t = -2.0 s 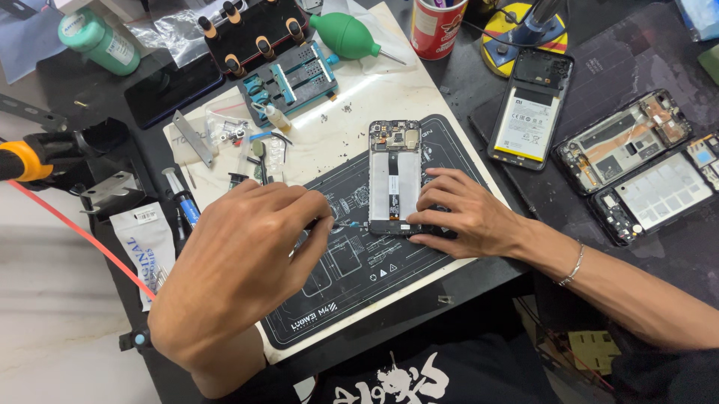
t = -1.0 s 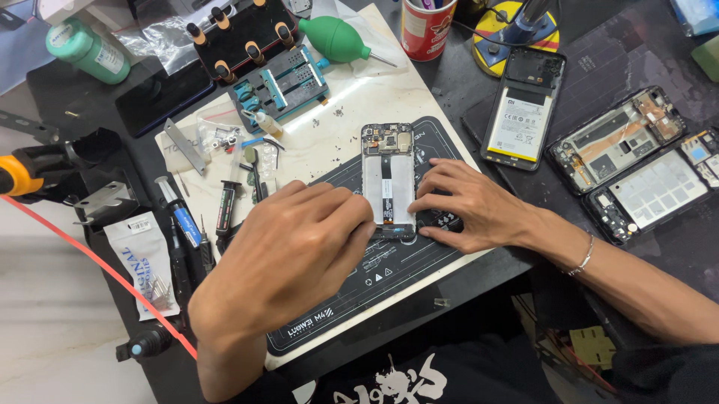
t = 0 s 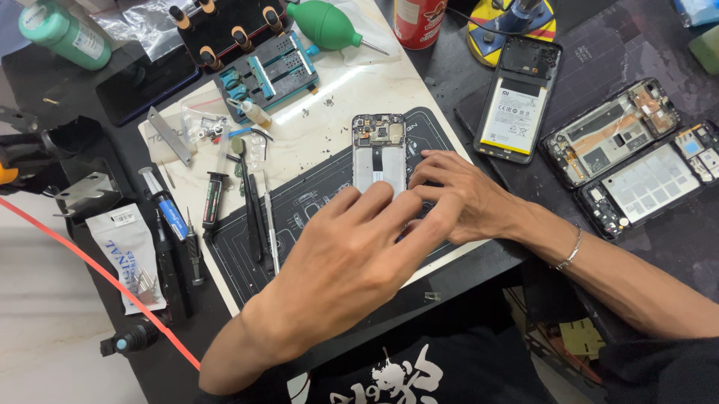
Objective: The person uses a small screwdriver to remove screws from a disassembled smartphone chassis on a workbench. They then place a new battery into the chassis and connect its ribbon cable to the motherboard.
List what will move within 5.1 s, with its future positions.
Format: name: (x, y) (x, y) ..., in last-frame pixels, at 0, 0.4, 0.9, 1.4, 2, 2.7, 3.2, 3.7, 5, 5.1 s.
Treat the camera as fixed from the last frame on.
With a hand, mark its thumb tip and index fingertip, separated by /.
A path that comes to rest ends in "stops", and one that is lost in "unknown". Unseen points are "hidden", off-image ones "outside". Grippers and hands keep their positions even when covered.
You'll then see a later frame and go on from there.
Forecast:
left hand: (415, 242)/(446, 195) (406, 235)/(429, 187) (404, 243)/(428, 194) (414, 236)/(431, 185) (400, 245)/(414, 206) (402, 236)/(425, 194) (414, 264)/(435, 220) (407, 249)/(420, 213) (406, 243)/(431, 193) (407, 252)/(435, 206)

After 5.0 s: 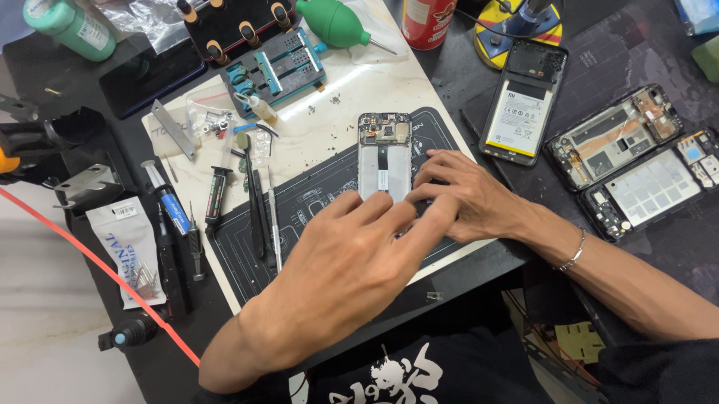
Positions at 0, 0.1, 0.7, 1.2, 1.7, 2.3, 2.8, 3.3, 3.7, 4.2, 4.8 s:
left hand: (414, 241)/(441, 191) (415, 250)/(446, 205) (413, 231)/(424, 198) (410, 240)/(435, 193) (409, 241)/(442, 190) (403, 243)/(440, 190) (397, 251)/(428, 200) (411, 256)/(446, 202) (397, 252)/(435, 203) (328, 236)/(345, 208) (237, 220)/(222, 223)
right hand: (434, 224)/(414, 202) (423, 227)/(416, 200) (426, 224)/(412, 200) (429, 224)/(411, 199) (436, 225)/(414, 201) (424, 227)/(414, 201) (424, 232)/(409, 203) (438, 231)/(414, 205) (429, 227)/(414, 203) (422, 229)/(411, 206) (413, 228)/(406, 201)

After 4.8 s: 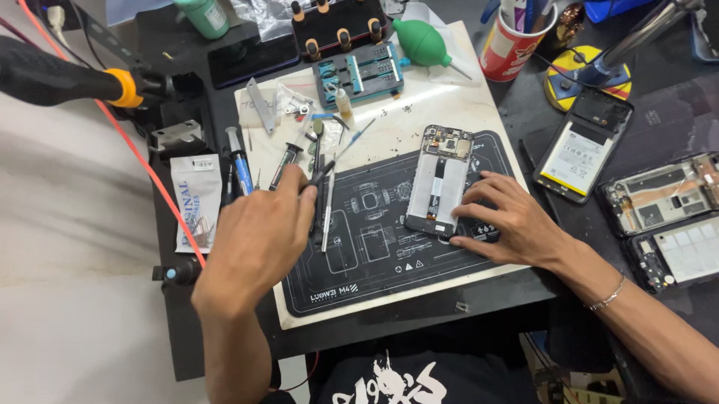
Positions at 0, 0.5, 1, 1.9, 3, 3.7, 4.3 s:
thin blue-handled tool: (330, 166) (344, 194) (354, 194) (368, 193) stops
black plastic motherboard cover: (602, 110) (602, 110) (602, 110) (602, 110) (619, 108) (623, 113) (638, 111)
left hand: (313, 189)/(296, 190) (341, 225)/(325, 229) (357, 221)/(334, 234) (390, 155)/(392, 154) (556, 157)/(563, 150) (587, 122)/(593, 106) (588, 111)/(590, 106)
right hand: (457, 242)/(456, 215) (458, 243)/(460, 219) (457, 244)/(461, 217) (547, 179)/(561, 143) (600, 196)/(627, 132) (628, 130)/(645, 106) (640, 132)/(662, 93)

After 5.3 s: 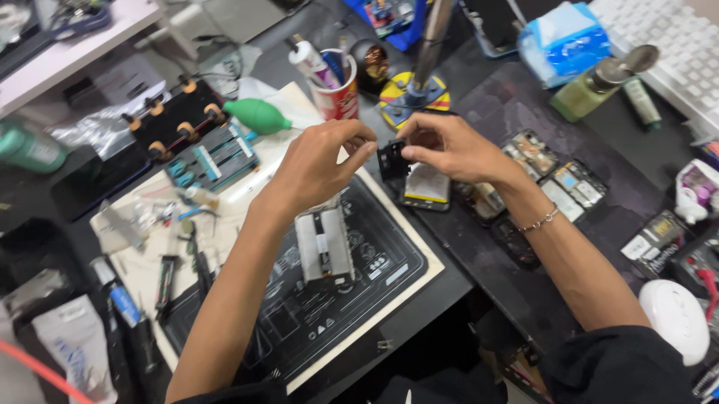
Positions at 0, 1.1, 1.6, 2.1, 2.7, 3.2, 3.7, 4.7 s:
black plastic motherboard cover: (394, 159) (323, 186) (322, 192) (321, 192) (321, 191) (321, 189) (351, 178) (386, 188)
left hand: (372, 152)/(372, 141) (307, 192)/(309, 180) (308, 203)/(301, 186) (309, 211)/(302, 183) (309, 209)/(302, 181) (309, 211)/(300, 177) (328, 191)/(330, 164) (380, 180)/(387, 150)
right hand: (403, 154)/(401, 144) (337, 210)/(333, 169) (339, 208)/(335, 173) (341, 206)/(334, 172) (340, 206)/(335, 172) (340, 206)/(339, 175) (371, 197)/(367, 162) (449, 190)/(444, 130)

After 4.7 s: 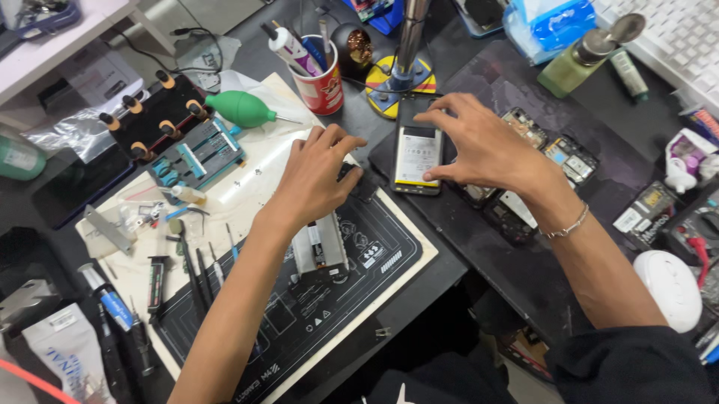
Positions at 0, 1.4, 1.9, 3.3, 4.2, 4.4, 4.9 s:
left hand: (358, 174)/(362, 143) (404, 189)/(401, 125) (404, 189)/(402, 124) (407, 187)/(403, 124) (409, 188)/(403, 127) (409, 188)/(404, 126) (411, 185)/(402, 120)
right hand: (429, 180)/(419, 119) (438, 197)/(441, 127) stops

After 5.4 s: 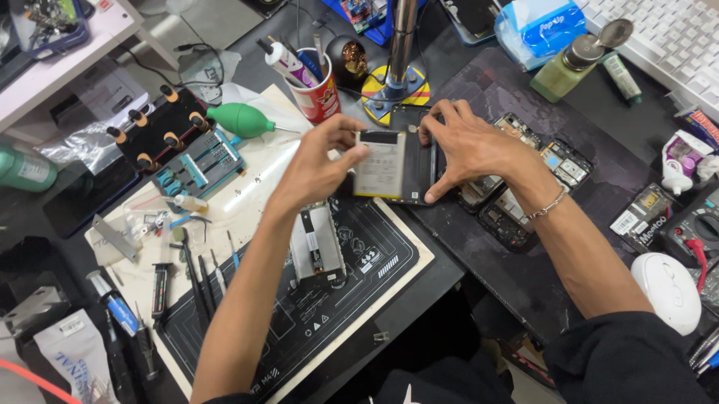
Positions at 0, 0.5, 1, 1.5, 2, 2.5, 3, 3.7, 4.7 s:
white phone battery with yellow edge: (380, 164) (289, 218) (298, 236) (301, 235) (257, 229) (274, 231) (297, 234) (302, 239) (306, 242)
left hand: (366, 154)/(362, 134) (274, 209)/(276, 189) (279, 226)/(278, 208) (282, 225)/(282, 207) (235, 212)/(234, 201) (251, 216)/(248, 207) (274, 222)/(273, 207) (288, 224)/(280, 209) (291, 230)/(276, 212)
right hand: (433, 205)/(430, 142) (372, 192)/(367, 158) (321, 255)/(298, 194) (322, 241)/(303, 195) (335, 250)/(305, 219) (330, 239)/(309, 206) (332, 221)/(306, 188) (328, 223)/(311, 198) (322, 235)/(315, 214)

